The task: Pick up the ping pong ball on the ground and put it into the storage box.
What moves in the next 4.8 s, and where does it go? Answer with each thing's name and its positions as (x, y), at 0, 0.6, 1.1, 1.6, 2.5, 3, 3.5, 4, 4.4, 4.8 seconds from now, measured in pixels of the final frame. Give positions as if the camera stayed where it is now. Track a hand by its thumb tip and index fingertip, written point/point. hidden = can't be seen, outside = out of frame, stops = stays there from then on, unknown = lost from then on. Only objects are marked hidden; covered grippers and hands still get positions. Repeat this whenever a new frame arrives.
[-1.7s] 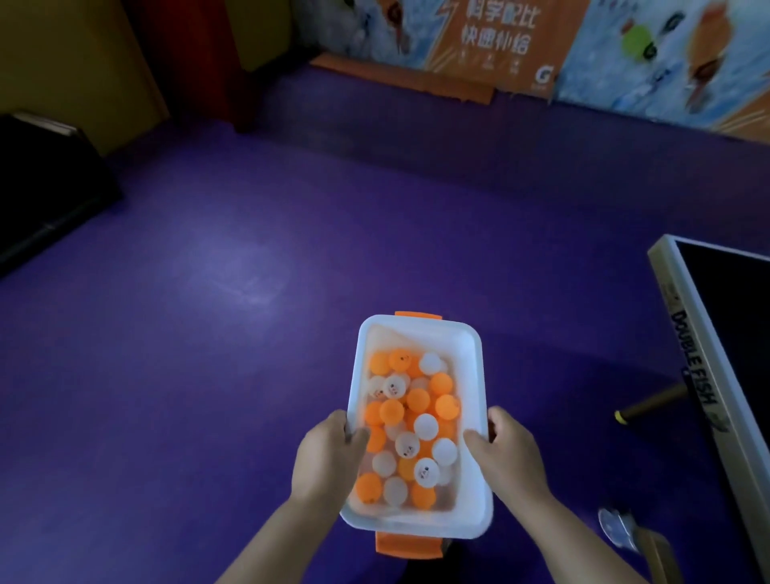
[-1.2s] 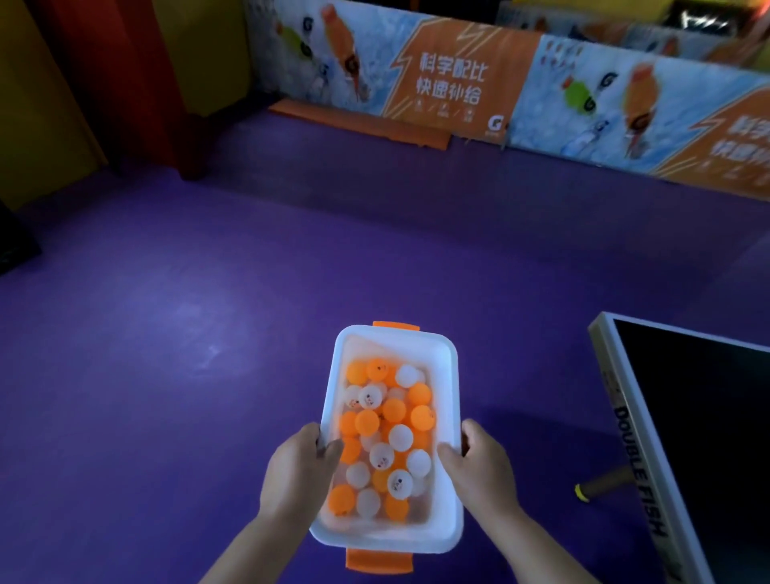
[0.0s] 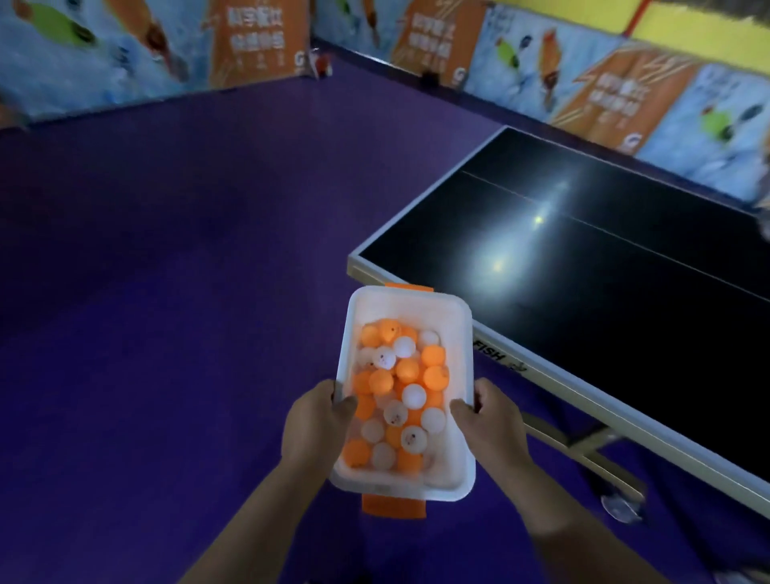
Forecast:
white storage box with orange latches: (403, 393) outside outside outside outside outside outside outside outside outside
left hand: (348, 391)/(344, 410) outside outside outside outside outside outside outside outside outside
right hand: (453, 401)/(463, 409) outside outside outside outside outside outside outside outside outside

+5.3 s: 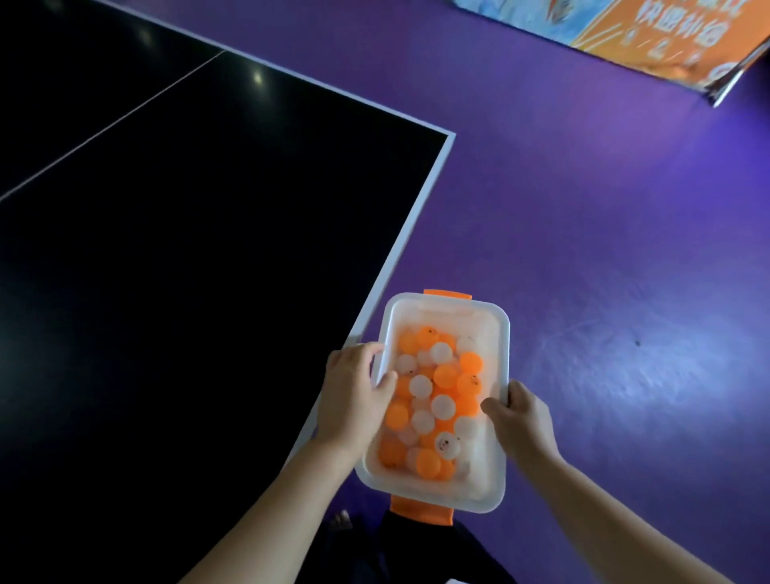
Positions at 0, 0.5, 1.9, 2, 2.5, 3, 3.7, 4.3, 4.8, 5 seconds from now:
white storage box with orange latches: (437, 400) (508, 273) (505, 36) (498, 24) outside outside outside outside outside outside
left hand: (394, 366)/(382, 340) (465, 254)/(452, 243) (485, 24)/(468, 17) (479, 12)/(462, 6) outside outside outside outside outside outside
right hand: (489, 405)/(503, 411) (547, 275)/(560, 277) (526, 37)/(528, 42) (518, 24)/(518, 28) outside outside outside outside outside outside

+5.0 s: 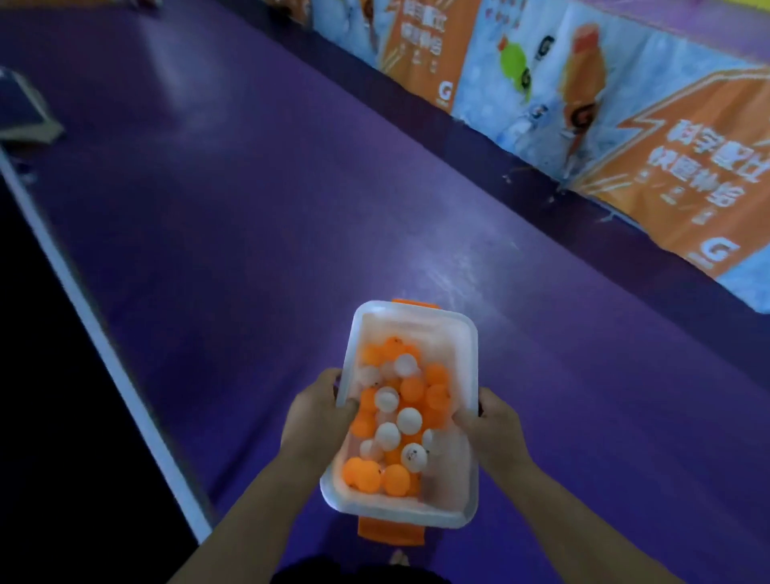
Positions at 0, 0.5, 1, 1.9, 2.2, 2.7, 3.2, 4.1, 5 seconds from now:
white storage box with orange latches: (405, 412) (320, 257) (251, 176) (94, 121) (7, 128) outside outside outside outside
left hand: (357, 391)/(347, 368) (280, 256)/(274, 250) (216, 177)/(210, 174) (52, 130)/(44, 133) outside outside outside outside outside
right hand: (451, 402)/(456, 416) (352, 243)/(356, 250) (280, 168)/(285, 166) (118, 107)/(125, 104) (31, 107)/(38, 103) outside outside outside outside/(7, 14)

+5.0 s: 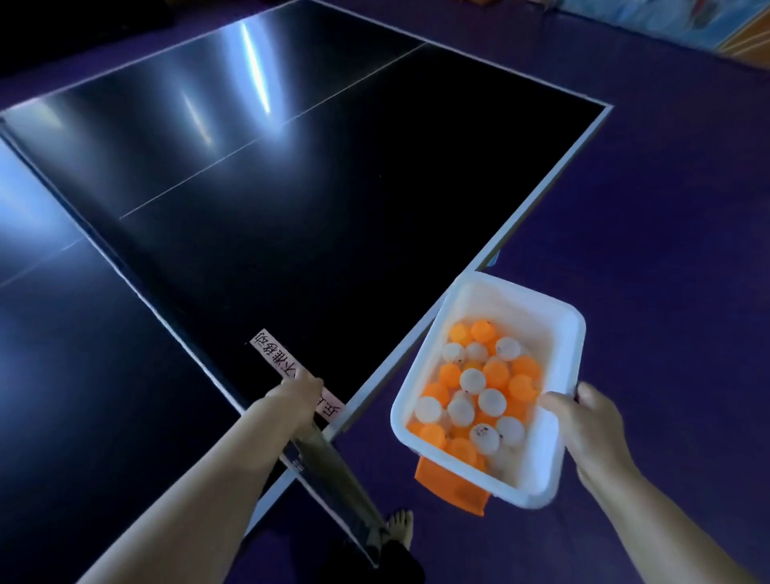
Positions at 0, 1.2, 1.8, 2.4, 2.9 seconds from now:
white storage box with orange latches: (493, 385) (717, 240) (709, 130) (628, 87) (659, 130)
left hand: (302, 422)/(318, 385) (673, 209)/(668, 200) (660, 126)/(655, 124) (610, 95)/(608, 97) (669, 137)/(664, 137)
right hand: (539, 396)/(550, 408) (765, 238)/outside (745, 127)/(756, 127) (639, 79)/(645, 74) (642, 121)/(645, 118)

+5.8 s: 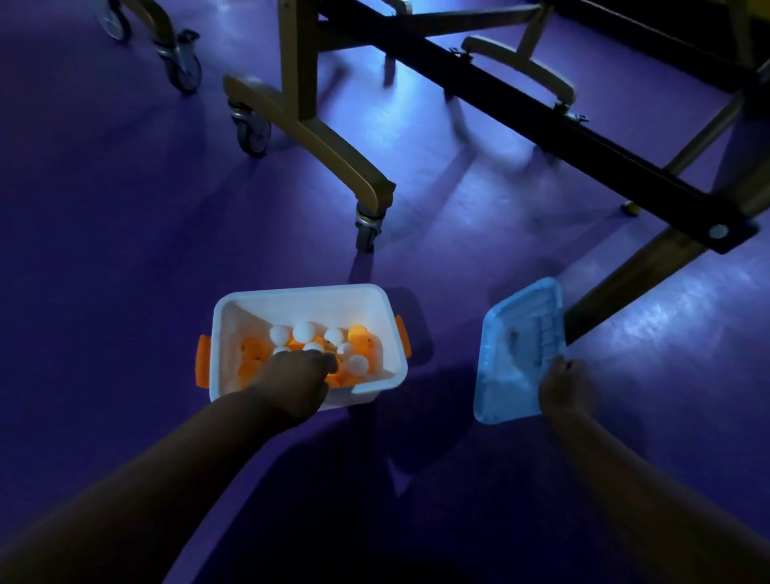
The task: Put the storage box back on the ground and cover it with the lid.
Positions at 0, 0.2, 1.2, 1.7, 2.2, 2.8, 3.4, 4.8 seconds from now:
white storage box with orange latches: hidden (307, 349) (298, 381) (300, 379) (300, 379) (306, 379) (306, 378) (423, 293)
blue lid with orange handle: hidden (496, 319) (296, 338) (302, 340) (301, 341) (308, 341) (306, 341) (430, 268)

